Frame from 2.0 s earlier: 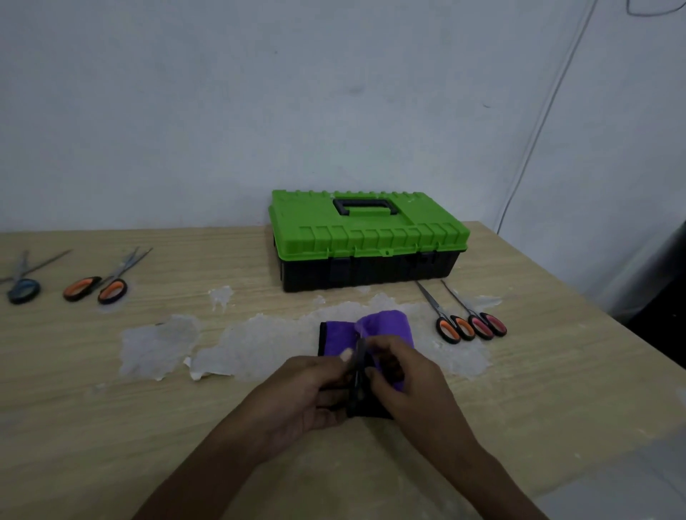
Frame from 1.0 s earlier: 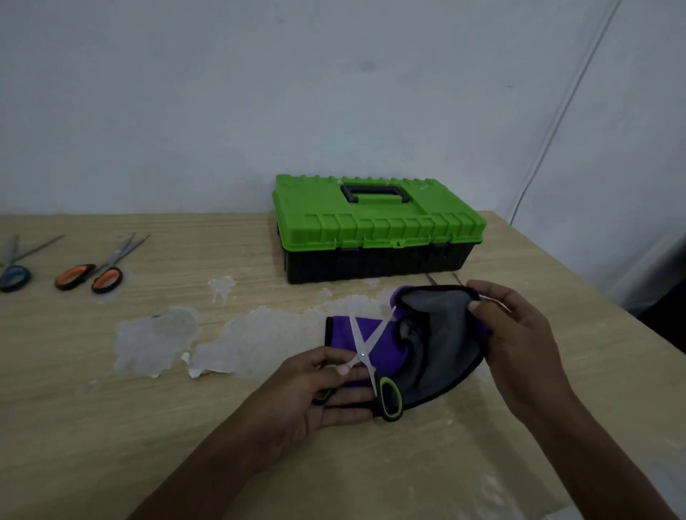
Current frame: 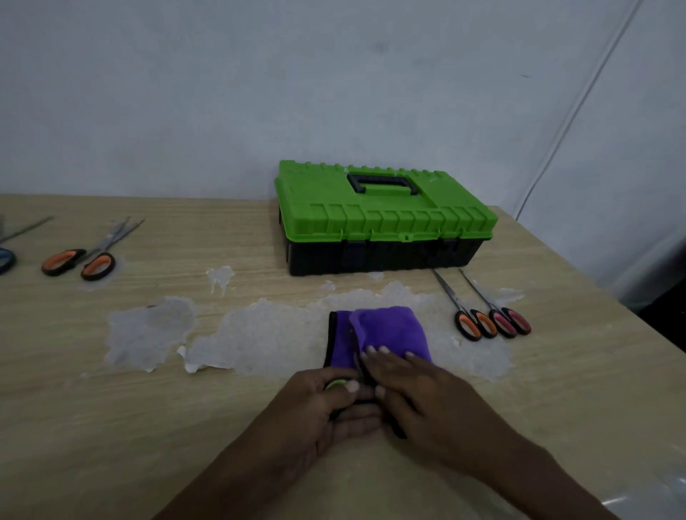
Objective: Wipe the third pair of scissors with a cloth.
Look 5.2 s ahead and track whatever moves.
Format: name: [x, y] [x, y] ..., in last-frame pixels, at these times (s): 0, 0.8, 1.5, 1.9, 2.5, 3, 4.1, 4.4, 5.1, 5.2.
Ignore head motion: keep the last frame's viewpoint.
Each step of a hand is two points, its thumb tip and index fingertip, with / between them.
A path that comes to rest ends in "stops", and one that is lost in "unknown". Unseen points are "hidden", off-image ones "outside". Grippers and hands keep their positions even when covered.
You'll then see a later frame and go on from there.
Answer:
purple and grey cloth: [381, 345] [383, 339] [379, 332] [405, 343] [398, 352] [385, 349] [385, 356] [379, 345] [383, 346] [386, 349]
left hand: [360, 385]/[377, 381] [361, 383]/[373, 381] [360, 383]/[374, 383] [355, 387]/[369, 383] [350, 382]/[365, 373] [349, 380]/[367, 375] [349, 381]/[362, 374] [349, 378]/[368, 376] [347, 378]/[361, 375] [347, 380]/[359, 375]
right hand: [379, 381]/[357, 341] [385, 337]/[367, 325] [363, 354]/[347, 323] [463, 293]/[441, 288] [437, 334]/[414, 322] [382, 411]/[354, 382] [417, 343]/[392, 334] [372, 387]/[348, 359] [396, 334]/[383, 316] [411, 323]/[398, 314]

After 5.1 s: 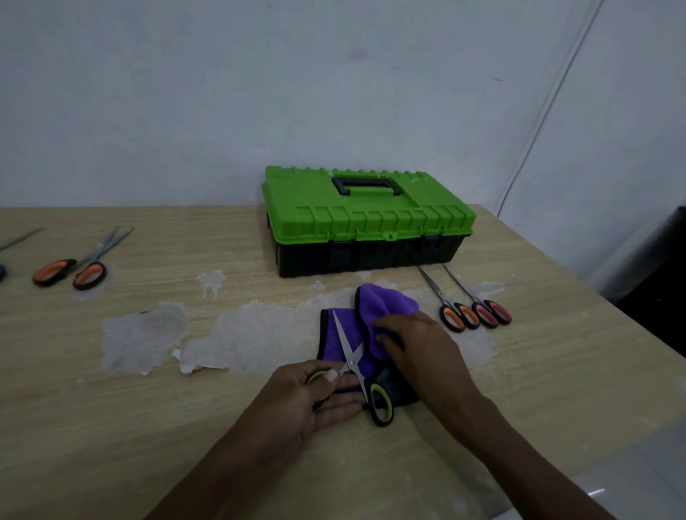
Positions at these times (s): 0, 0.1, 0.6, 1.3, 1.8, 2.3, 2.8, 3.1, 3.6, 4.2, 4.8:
green-and-black handled scissors: [353, 367] [350, 365] [351, 367] [352, 373] [349, 369] [354, 369] [343, 353] [341, 365] stops
purple and grey cloth: [372, 341] [372, 343] [377, 338] [353, 329] [352, 328] [377, 335] [405, 351] [388, 351] [370, 341] [363, 339] [364, 338]
left hand: [338, 373]/[351, 369] [337, 374]/[350, 370] [343, 373]/[352, 369] [340, 372]/[352, 371] [339, 373]/[353, 370] [340, 377]/[356, 371] [328, 360]/[342, 353] [331, 367]/[341, 366] stops
right hand: [383, 329]/[371, 313] [397, 318]/[384, 310] [390, 314]/[381, 312] [342, 337]/[336, 337] [337, 330]/[331, 331] [402, 291]/[392, 292] [448, 319]/[438, 313] [380, 340]/[367, 333] [362, 334]/[352, 333] [364, 330]/[356, 331] [370, 339]/[356, 331]

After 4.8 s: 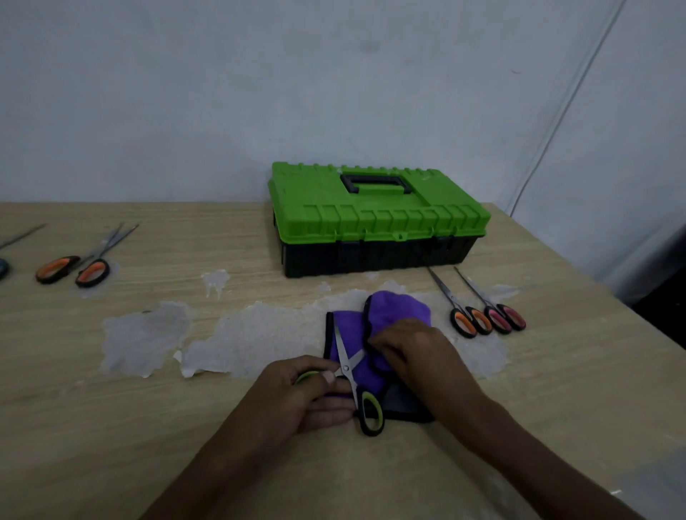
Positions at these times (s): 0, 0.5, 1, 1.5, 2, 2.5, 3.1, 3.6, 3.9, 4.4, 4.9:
green-and-black handled scissors: [347, 372] [344, 375] [347, 371] [344, 371] [354, 342] [355, 336] [339, 322] [342, 320] [347, 319] [376, 317] [471, 320]
purple and grey cloth: [373, 352] [377, 328] [376, 331] [382, 337] [397, 332] stops
left hand: [332, 375]/[345, 373] [332, 375]/[345, 372] [334, 375]/[345, 371] [329, 373]/[342, 368] [333, 357]/[348, 344] [337, 352]/[351, 336] [322, 340]/[336, 322] [316, 334]/[340, 319] [322, 335]/[346, 316] [362, 345]/[386, 315] [407, 309]/[432, 307]
right hand: [377, 345]/[363, 336] [368, 390]/[350, 376] [385, 347]/[368, 335] [392, 325]/[377, 319] [406, 341]/[387, 339] [376, 361]/[370, 353] [370, 351]/[361, 343] [378, 348]/[366, 339] [376, 351]/[362, 345] [353, 379]/[388, 298] [445, 351]/[454, 319]

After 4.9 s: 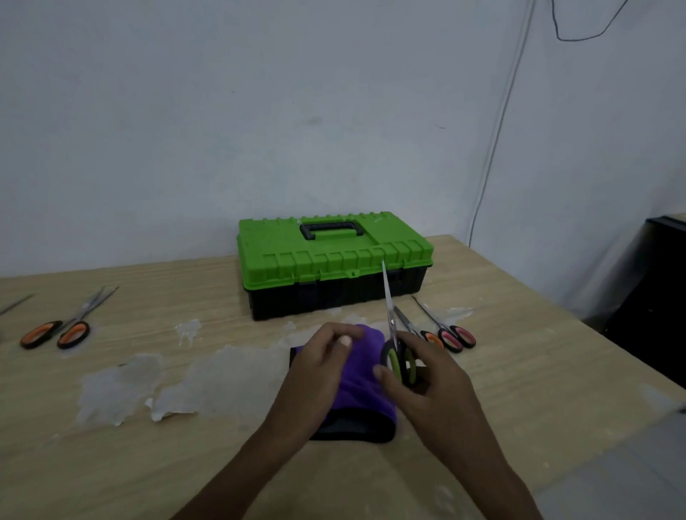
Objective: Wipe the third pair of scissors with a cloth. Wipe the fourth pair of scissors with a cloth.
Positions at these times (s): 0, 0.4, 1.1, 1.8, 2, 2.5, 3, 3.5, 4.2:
green-and-black handled scissors: [396, 338] [422, 349] [377, 338] [378, 344] stops
purple and grey cloth: [359, 386] [359, 386] [326, 382] [161, 377] [111, 379] [56, 442] [67, 425] [100, 434] [209, 394]
small orange-and-black handled scissors: [71, 321] [71, 321] [71, 321] [71, 321] [71, 321] [71, 321] [74, 322] [96, 329] [222, 407]
left hand: [346, 335]/[367, 330] [382, 403]/[375, 357] [351, 409]/[341, 362] [224, 328]/[256, 342] [194, 323]/[203, 325] [161, 369]/[173, 371] [61, 334]/[42, 335] [97, 346]/[84, 350] [221, 427]/[220, 413]
right hand: [377, 368]/[384, 339] [410, 373]/[426, 343] [368, 349]/[382, 327] [258, 328]/[254, 310] [247, 319]/[245, 303] [184, 400]/[191, 370] [197, 386]/[192, 368] [261, 345]/[241, 340] [320, 325]/[310, 329]

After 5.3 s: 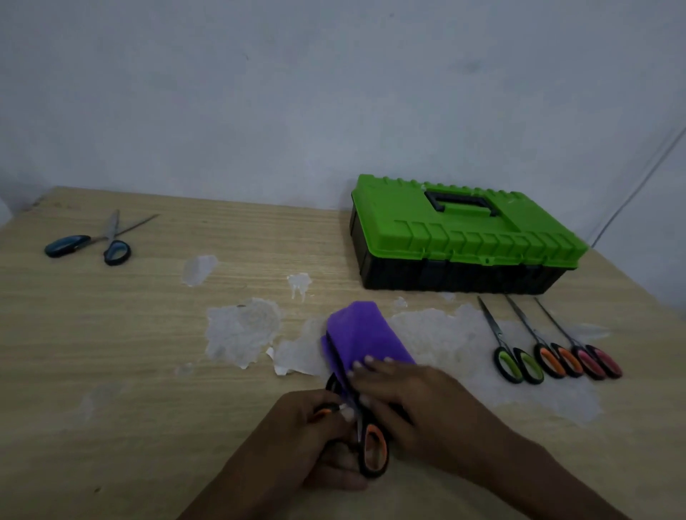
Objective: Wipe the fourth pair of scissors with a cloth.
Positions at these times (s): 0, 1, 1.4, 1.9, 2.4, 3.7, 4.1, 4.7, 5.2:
purple and grey cloth: [364, 348] [360, 348] [361, 354] [359, 351] [350, 345] [356, 340] [358, 342] [360, 342] [370, 347]
right hand: [362, 393]/[340, 363] [369, 355]/[346, 332] [381, 370]/[358, 341] [361, 397]/[334, 375] [360, 371]/[334, 340] [364, 340]/[341, 319] [373, 356]/[354, 330] [379, 339]/[359, 318] [387, 349]/[383, 309]

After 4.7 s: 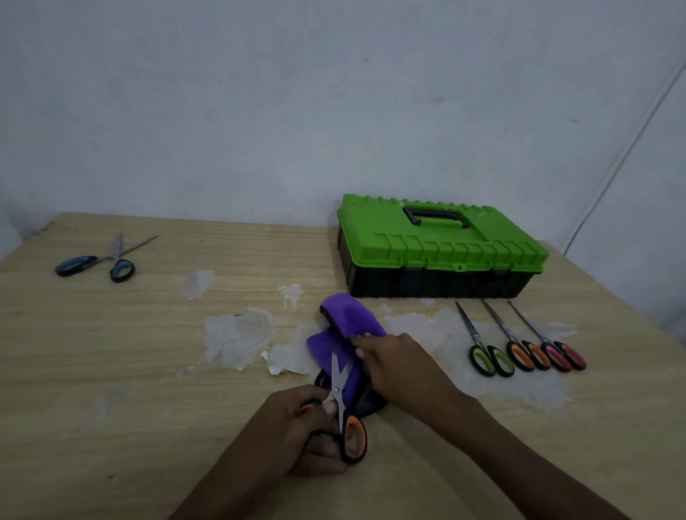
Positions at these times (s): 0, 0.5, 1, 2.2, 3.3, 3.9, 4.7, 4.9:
purple and grey cloth: [346, 343] [356, 348] [323, 349] [373, 330] [371, 343] [385, 338] [387, 338] [349, 346]
small orange-and-black handled scissors: [336, 401] [339, 395] [342, 409] [361, 365] [344, 364] [346, 372] [347, 378] [348, 383]
left hand: [337, 403]/[346, 412] [338, 400]/[350, 404] [337, 403]/[347, 410] [374, 395]/[374, 372] [334, 402]/[352, 375] [337, 406]/[345, 382] [337, 407]/[348, 383] [336, 392]/[348, 384]
right hand: [362, 339]/[344, 322] [370, 348]/[366, 312] [340, 365]/[326, 361] [362, 372]/[361, 355] [387, 326]/[400, 307] [421, 300]/[409, 302] [432, 292]/[428, 283] [367, 351]/[360, 341]

